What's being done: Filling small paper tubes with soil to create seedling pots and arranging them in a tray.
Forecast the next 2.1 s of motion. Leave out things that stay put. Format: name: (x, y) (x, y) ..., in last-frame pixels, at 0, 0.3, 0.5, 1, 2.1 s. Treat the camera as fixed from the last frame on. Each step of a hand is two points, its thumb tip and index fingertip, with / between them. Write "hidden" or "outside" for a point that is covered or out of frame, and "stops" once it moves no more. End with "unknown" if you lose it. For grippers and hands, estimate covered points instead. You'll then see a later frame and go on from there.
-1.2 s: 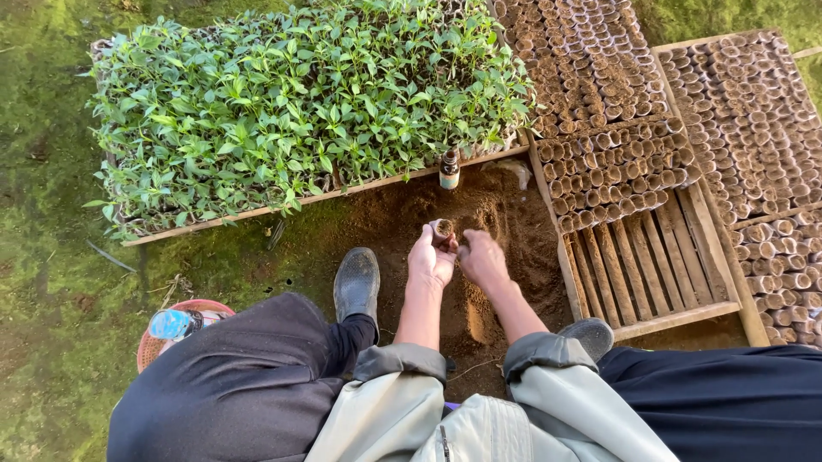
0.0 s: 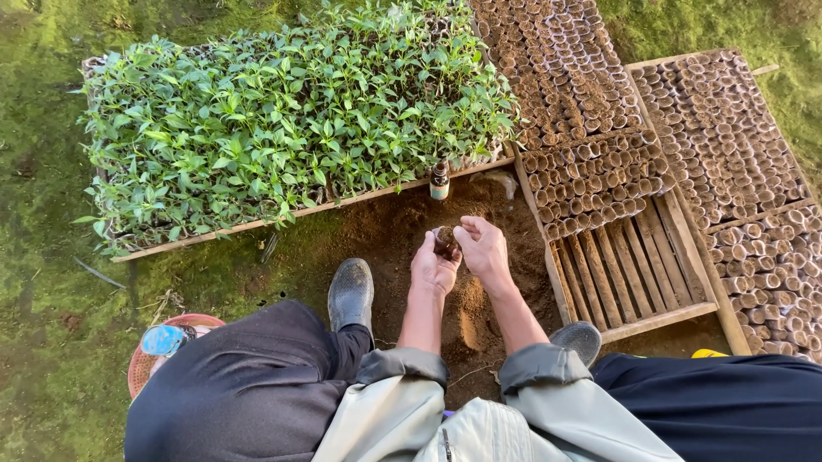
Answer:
right hand: (457, 231)/(462, 221) (450, 230)/(457, 224) (450, 231)/(459, 225) (459, 277)/(458, 278) (449, 235)/(450, 229)

